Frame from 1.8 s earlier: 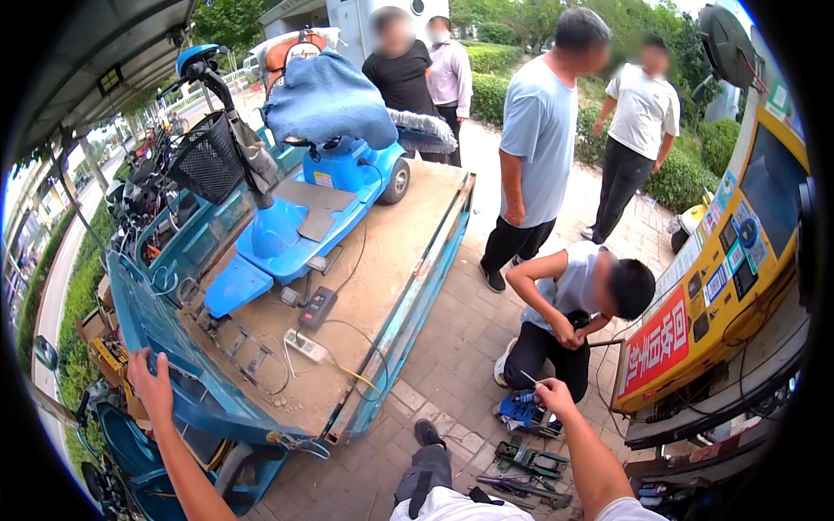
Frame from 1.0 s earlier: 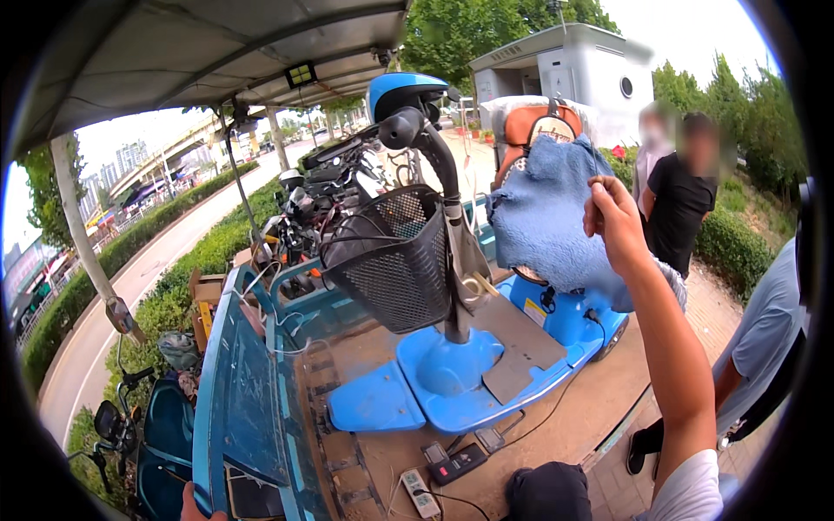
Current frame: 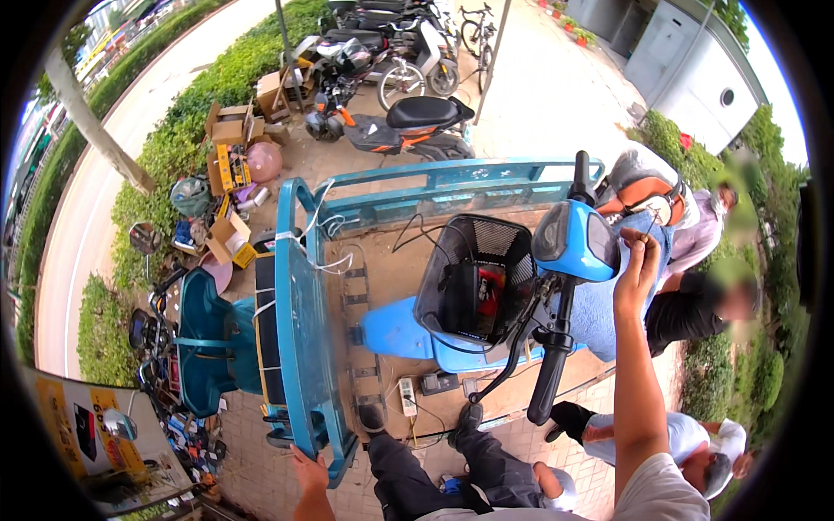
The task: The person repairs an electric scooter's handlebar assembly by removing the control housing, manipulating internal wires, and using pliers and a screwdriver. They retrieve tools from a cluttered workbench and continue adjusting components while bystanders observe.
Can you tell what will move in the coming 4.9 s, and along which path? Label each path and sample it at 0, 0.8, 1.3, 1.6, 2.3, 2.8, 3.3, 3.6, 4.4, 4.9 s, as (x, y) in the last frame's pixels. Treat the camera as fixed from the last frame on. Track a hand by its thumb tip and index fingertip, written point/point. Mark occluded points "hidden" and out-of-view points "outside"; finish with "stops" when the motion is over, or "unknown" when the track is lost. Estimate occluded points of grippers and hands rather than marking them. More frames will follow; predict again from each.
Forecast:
small black-handled screwdriver: (649, 232) (595, 314) (601, 301) (599, 292) hidden hidden hidden hidden hidden hidden
blue plastic housing cover: (576, 241) (584, 256) (589, 255) (587, 255) (588, 253) (588, 254) (591, 257) (584, 252) hidden hidden
black scooter handlebar assembly: (569, 276) (563, 267) (571, 265) (570, 265) (570, 261) (570, 262) (572, 264) (567, 259) hidden hidden
left hand: (322, 457)/(289, 445) (576, 283)/(597, 228) (583, 276)/(604, 230) (580, 275)/(602, 231) (587, 275)/(602, 232) (584, 275)/(604, 243) (590, 276)/(605, 245) (584, 272)/(598, 240) unknown
right hand: (641, 243)/(635, 235) (601, 324)/(594, 313) (600, 311)/(602, 297) (596, 305)/(602, 292) (601, 276)/(590, 283) (594, 271)/(580, 288) (603, 261)/(585, 281) (605, 247)/(585, 264) unknown

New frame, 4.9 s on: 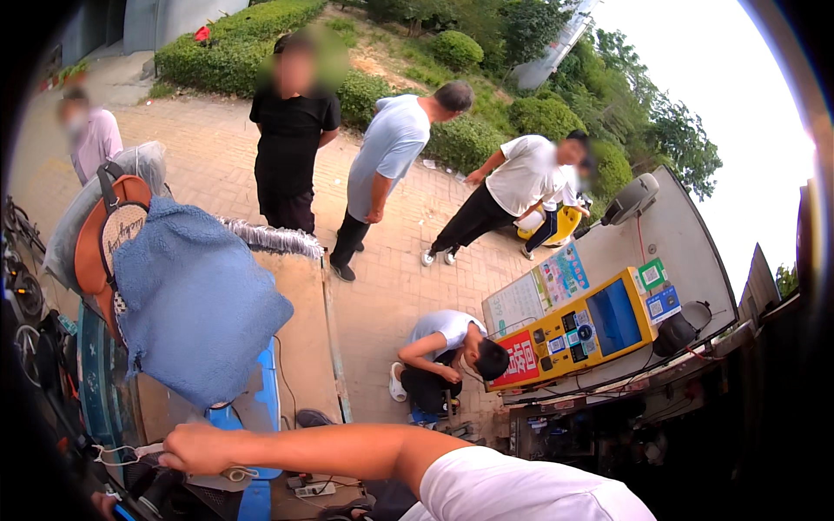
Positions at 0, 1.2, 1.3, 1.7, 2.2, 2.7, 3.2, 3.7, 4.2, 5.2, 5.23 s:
small black-handled screwdriver: hidden outside outside outside (158, 520) (144, 506) (130, 492) (122, 490) (112, 485) (95, 476) (94, 476)
right hand: (163, 467)/(180, 464) outside outside outside outside outside (142, 497)/(137, 480) (133, 495)/(126, 481) (123, 505)/(115, 493) (102, 473)/(106, 478) (101, 473)/(105, 477)

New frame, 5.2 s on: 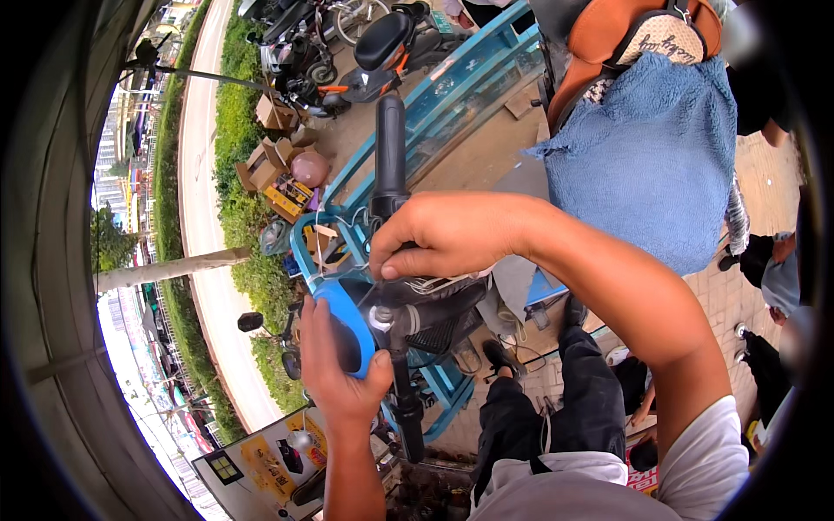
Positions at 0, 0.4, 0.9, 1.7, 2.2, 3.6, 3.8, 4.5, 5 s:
small black-handled screwdriver: (366, 267) (371, 283) (382, 276) (509, 400) (441, 451) (372, 402) hidden hidden hidden
blue plastic housing cover: (344, 328) (342, 327) (331, 292) (426, 348) stops
black speed display panel: (343, 341) (343, 343) (362, 350) (362, 350) (362, 350) (380, 378) (382, 384) (383, 370) (369, 389)
black scooter handlebar assembly: (394, 326) (391, 328) (401, 335) (401, 335) (401, 335) (408, 355) (415, 359) (420, 356) (402, 372)
left hand: (386, 351)/(317, 304) (380, 349)/(322, 308) (320, 305)/(317, 285) (377, 359)/(384, 336) (438, 428)/(465, 412) (397, 394)/(353, 347) (403, 393)/(360, 343) (404, 392)/(356, 337) (378, 388)/(365, 361)
right hand: (389, 281)/(387, 276) (393, 287)/(386, 277) (402, 281)/(391, 271) (502, 412)/(505, 389) (450, 453)/(446, 452) (383, 417)/(386, 413) (373, 400)/(371, 392) (362, 396)/(352, 372) (356, 393)/(362, 373)

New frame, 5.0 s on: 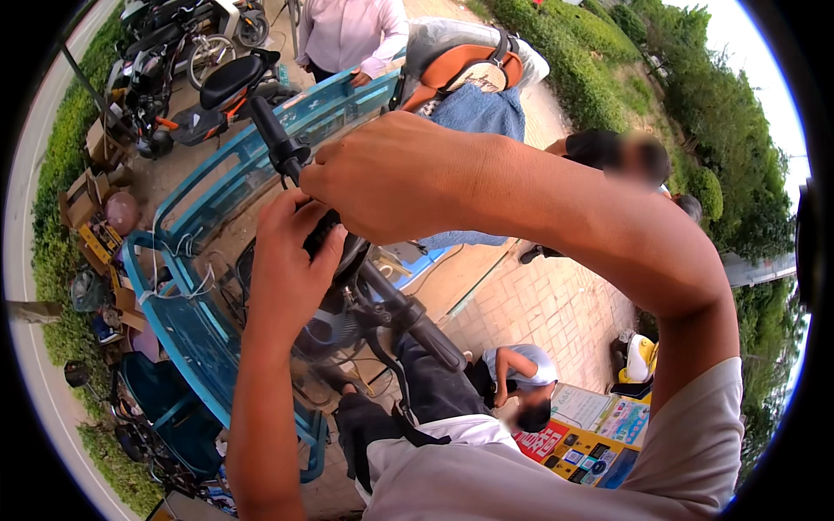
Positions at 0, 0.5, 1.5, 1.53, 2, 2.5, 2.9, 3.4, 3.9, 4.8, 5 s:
small black-handled screwdriver: hidden hidden (293, 190) (292, 188) (310, 191) (286, 212) hidden hidden hidden (288, 204) (289, 199)
black speed display panel: (330, 241) (344, 236) (337, 245) (338, 246) (334, 257) (323, 263) (317, 272) (317, 267) (314, 265) (303, 245) (314, 244)
left hand: (341, 234)/(329, 205) (357, 222)/(355, 200) (345, 291)/(288, 226) (347, 292)/(289, 226) (347, 300)/(281, 238) (347, 295)/(281, 238) (351, 296)/(284, 238) (350, 291)/(275, 233) (353, 294)/(277, 232) (319, 258)/(280, 214) (289, 235)/(277, 217)
right hand: (344, 208)/(347, 189) (365, 198)/(362, 172) (291, 191)/(298, 180) (292, 190)/(299, 178) (310, 197)/(313, 187) (294, 220)/(288, 203) (292, 244)/(278, 222) (289, 242)/(278, 223) (272, 238)/(264, 226) (304, 214)/(286, 201) (304, 208)/(290, 192)

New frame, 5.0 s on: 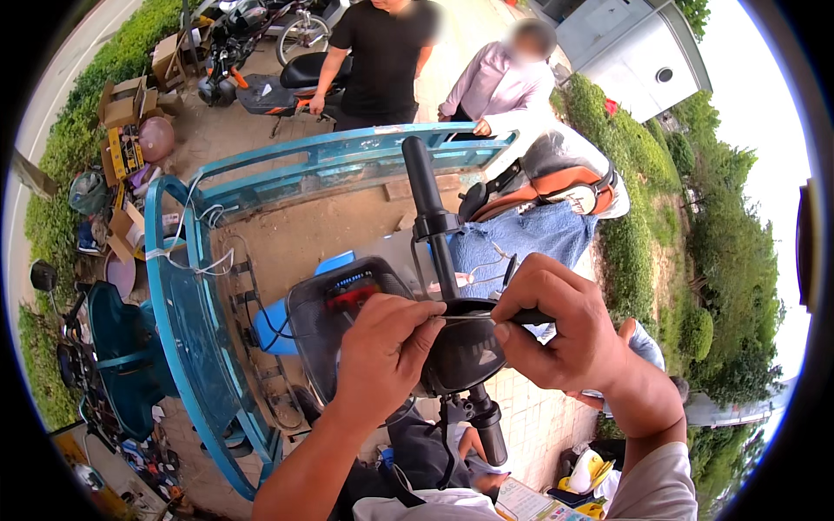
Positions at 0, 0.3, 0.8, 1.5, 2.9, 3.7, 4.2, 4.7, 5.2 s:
small black-handled screwdriver: (498, 317) (488, 418) (474, 402) hidden (452, 413) (556, 391) (565, 343) (591, 326) hidden
black speed display panel: (463, 350) (463, 350) (463, 350) (463, 350) (463, 350) (463, 350) (462, 342) (463, 346) (435, 388)
left hand: (439, 327)/(432, 303) (343, 370)/(359, 361) (440, 413)/(455, 394) (439, 408)/(451, 404) (431, 403)/(450, 400) (397, 430)/(413, 421) (465, 380)/(461, 306) (464, 384)/(460, 318) (434, 416)/(430, 353)
right hand: (508, 330)/(510, 315) (496, 418)/(505, 408) (478, 405)/(487, 398) (464, 420)/(459, 406) (469, 413)/(463, 406) (554, 394)/(558, 390) (561, 349)/(570, 338) (577, 325)/(574, 325) (482, 368)/(467, 375)

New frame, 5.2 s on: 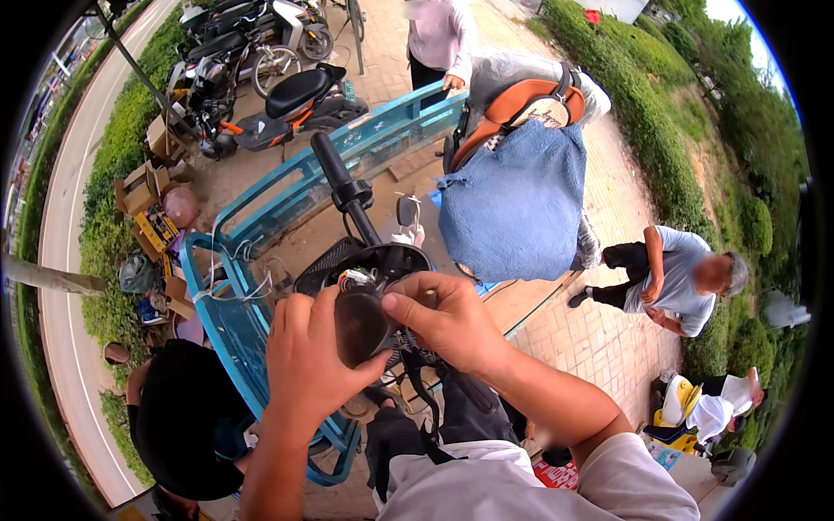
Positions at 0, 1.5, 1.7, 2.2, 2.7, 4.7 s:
black speed display panel: (361, 326) (357, 312) (344, 308) (348, 335) (342, 341) hidden
left hand: (375, 354)/(337, 294) (284, 228)/(306, 234) (312, 233)/(329, 238) (303, 260)/(330, 277) (302, 305)/(320, 310) (289, 274)/(273, 267)
right hand: (388, 301)/(390, 311) (343, 251)/(356, 258) (319, 251)/(336, 256) (325, 321)/(333, 297) (330, 340)/(337, 325) (496, 222)/(489, 227)

